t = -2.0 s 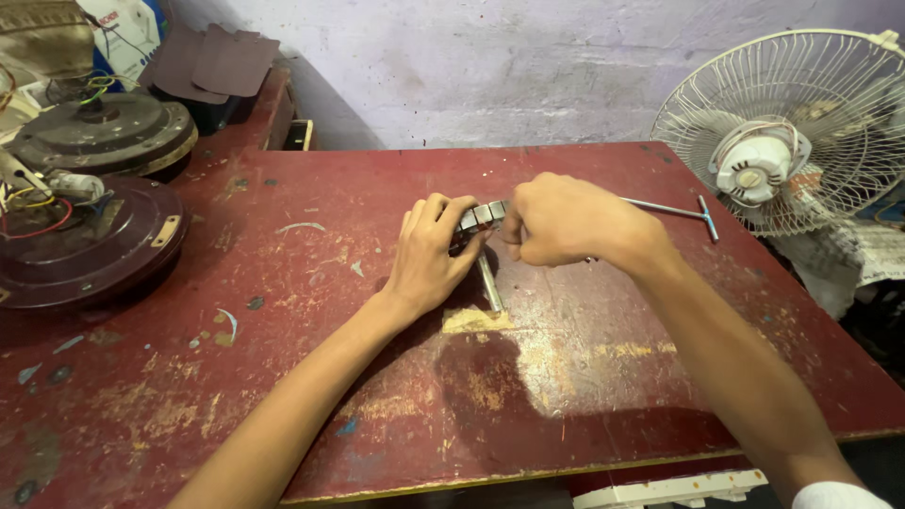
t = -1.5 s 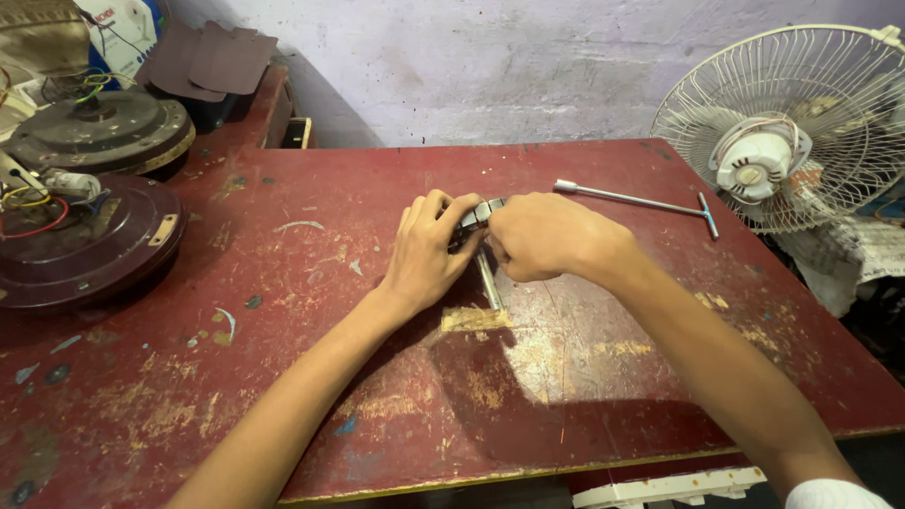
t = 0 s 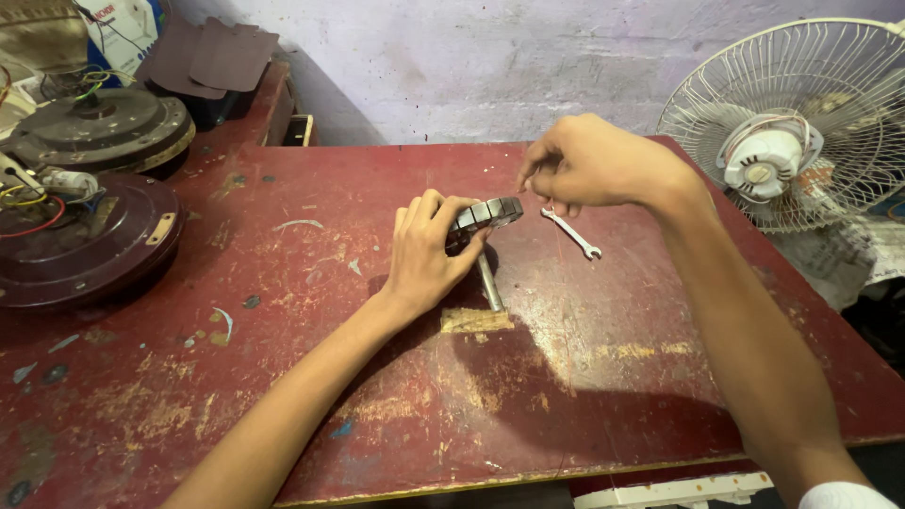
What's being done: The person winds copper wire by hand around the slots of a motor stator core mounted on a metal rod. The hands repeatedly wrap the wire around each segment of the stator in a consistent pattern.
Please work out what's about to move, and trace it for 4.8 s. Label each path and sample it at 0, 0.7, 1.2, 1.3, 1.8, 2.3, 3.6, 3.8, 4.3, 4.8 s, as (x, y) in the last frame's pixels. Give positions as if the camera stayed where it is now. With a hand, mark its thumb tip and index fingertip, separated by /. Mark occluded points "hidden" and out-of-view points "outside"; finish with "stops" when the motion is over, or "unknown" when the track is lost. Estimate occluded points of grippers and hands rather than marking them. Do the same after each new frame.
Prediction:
thin copper wire: (549, 243) (511, 269) (511, 251) (519, 256) (544, 296) (547, 303) (491, 348) (490, 347) (494, 355) (499, 360)
left hand: (487, 233)/(471, 207) (481, 235)/(475, 189) (481, 233)/(451, 165) (480, 233)/(452, 162) (478, 233)/(468, 201) (471, 234)/(476, 196) (464, 249)/(460, 187) stops
right hand: (539, 180)/(525, 184) (477, 167)/(456, 135) (505, 222)/(512, 221) (504, 214)/(513, 216) (530, 251)/(523, 256) (518, 260)/(512, 265) (479, 236)/(471, 199) stops

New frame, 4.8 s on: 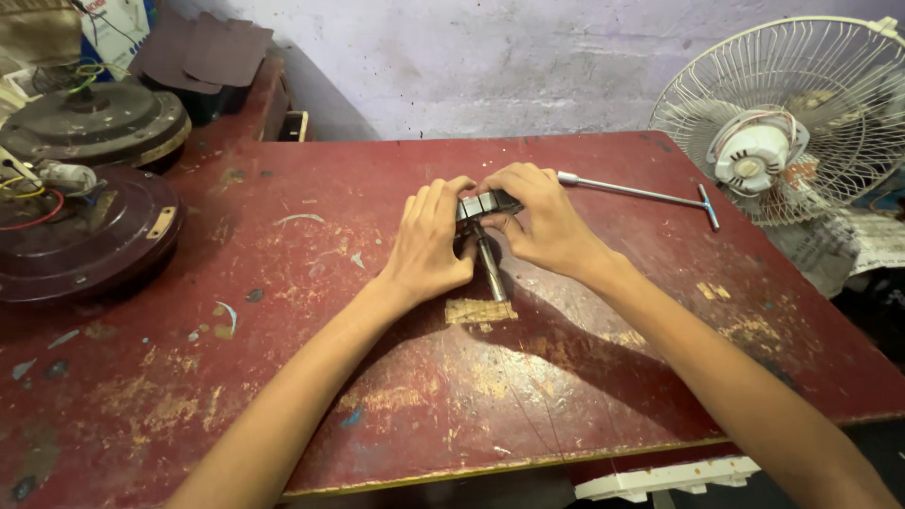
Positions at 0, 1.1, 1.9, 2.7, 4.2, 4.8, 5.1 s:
thin copper wire: (506, 348) (508, 351) (510, 350) (525, 347) (527, 355) stops

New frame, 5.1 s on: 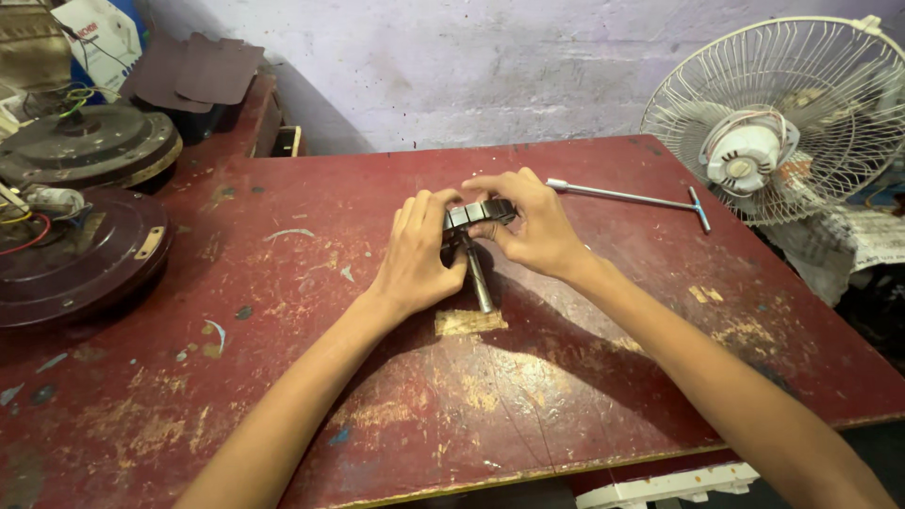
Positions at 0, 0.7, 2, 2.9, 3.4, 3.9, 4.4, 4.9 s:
thin copper wire: (522, 363) (524, 363) (545, 344) (583, 324) (615, 254) (588, 275) (581, 264) (581, 261)
left hand: (458, 250)/(456, 196) (457, 247)/(459, 196) (478, 242)/(460, 203) (482, 240)/(463, 202) (476, 231)/(456, 203) stops
right hand: (468, 235)/(470, 189) (468, 236)/(472, 192) (519, 287)/(521, 290) (514, 292)/(486, 300) (511, 223)/(529, 218) (519, 238)/(521, 237) (493, 198)/(497, 187) (492, 194)/(492, 181)

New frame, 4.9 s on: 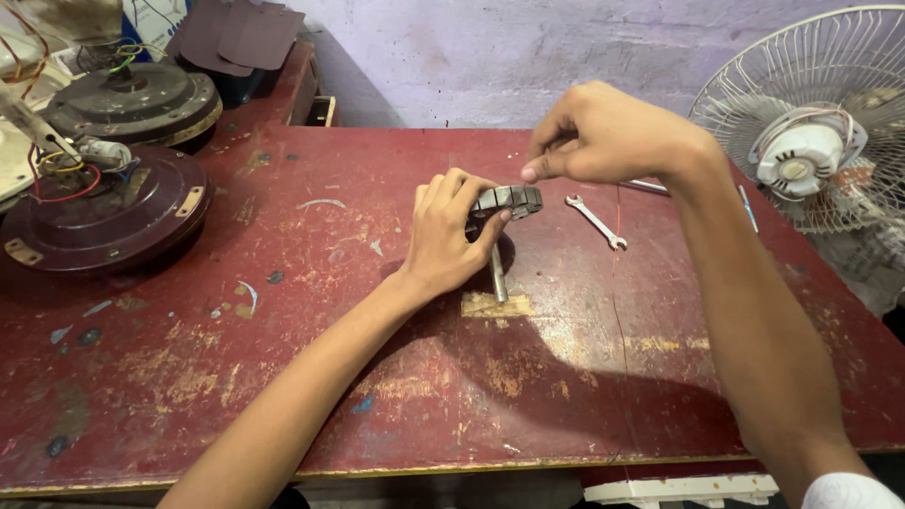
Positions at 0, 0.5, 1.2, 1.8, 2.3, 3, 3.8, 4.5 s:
stator core on metal shaft: (501, 206) (500, 206) (501, 203) (505, 206) (499, 209) (482, 207) (501, 207) (488, 208)
thin copper wire: (618, 254) (596, 255) (576, 260) (596, 267) (606, 277) (609, 334) (582, 341) (515, 339)
left hand: (511, 214)/(492, 191) (504, 215)/(493, 191) (498, 221)/(497, 180) (502, 214)/(483, 148) (498, 215)/(487, 183) (484, 215)/(491, 188) (483, 232)/(489, 190) (489, 233)/(477, 164)
right hand: (529, 177)/(530, 163) (506, 159)/(507, 149) (502, 176)/(498, 173) (503, 156)/(498, 151) (498, 183)/(503, 175) (502, 250)/(507, 242) (501, 276)/(504, 268) (499, 232)/(494, 185)

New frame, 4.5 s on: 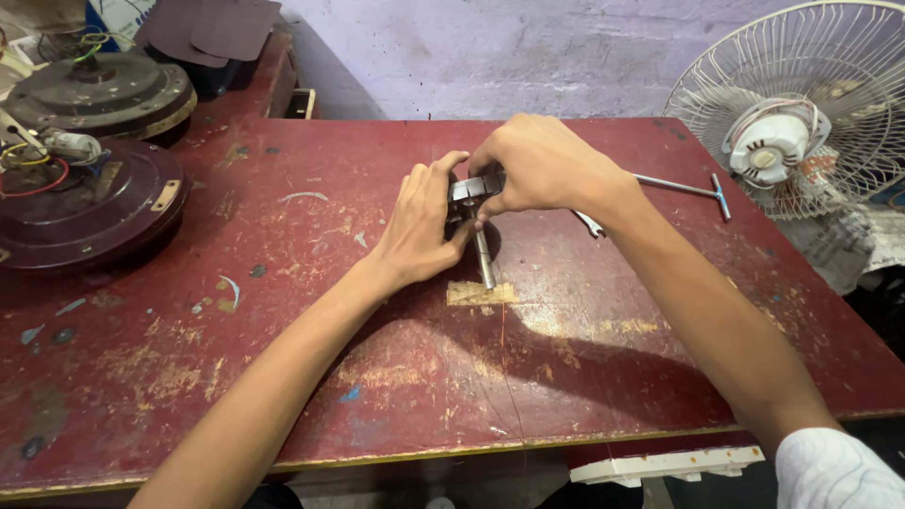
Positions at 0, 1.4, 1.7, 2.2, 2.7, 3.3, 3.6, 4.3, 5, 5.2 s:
thin copper wire: (503, 325) (507, 330) (508, 328) (502, 326) (480, 292) (449, 275) (552, 269) (490, 326) (562, 230) (551, 219)
left hand: (476, 222)/(462, 153) (478, 218)/(467, 152) (480, 218)/(465, 148) (472, 202)/(473, 161) (471, 204)/(472, 170) (466, 213)/(474, 169) (477, 207)/(471, 173) (475, 207)/(471, 172) (490, 211)/(470, 176) (487, 204)/(470, 173)
right hand: (486, 220)/(480, 174) (494, 201)/(486, 173) (492, 204)/(495, 180) (488, 202)/(492, 177) (499, 235)/(526, 231) (465, 224)/(479, 230) (549, 219)/(518, 238) (508, 259)/(512, 264) (518, 178)/(527, 184) (514, 150)/(519, 151)

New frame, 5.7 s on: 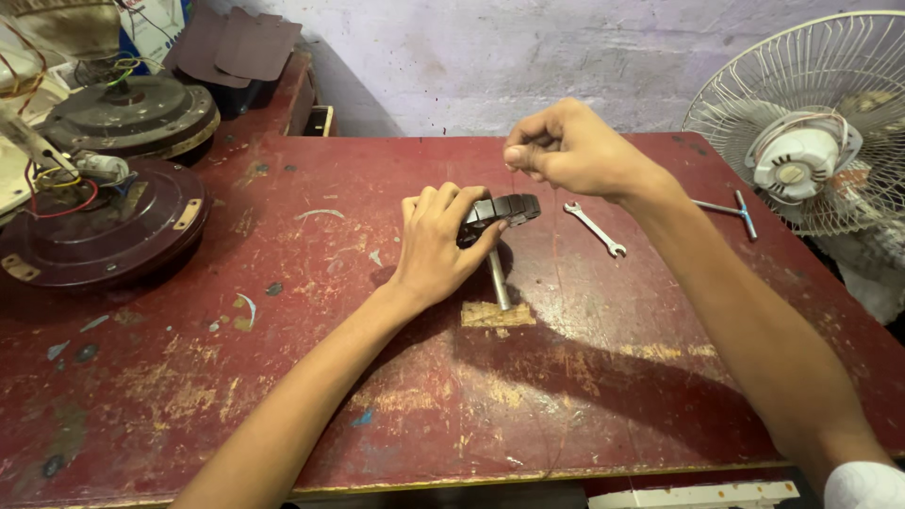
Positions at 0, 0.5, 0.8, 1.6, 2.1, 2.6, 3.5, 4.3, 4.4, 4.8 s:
thin copper wire: (546, 240) (538, 289) (552, 280) (549, 284) (557, 293) (562, 309) (588, 344) (628, 287) (627, 288) (625, 276)
left hand: (504, 226)/(483, 195) (500, 230)/(487, 195) (497, 234)/(487, 196) (501, 229)/(462, 185) (504, 234)/(483, 176) (501, 235)/(484, 200) (479, 237)/(480, 201) (491, 227)/(485, 202) (499, 227)/(483, 204) (501, 224)/(481, 205)
right hand: (504, 157)/(511, 171) (494, 161)/(495, 161) (492, 174)/(501, 173) (532, 175)/(526, 149) (516, 192)/(504, 184) (521, 224)/(512, 215) (516, 270)/(521, 268) (567, 214)/(532, 218) (539, 233)/(541, 221) (539, 204)/(541, 198)

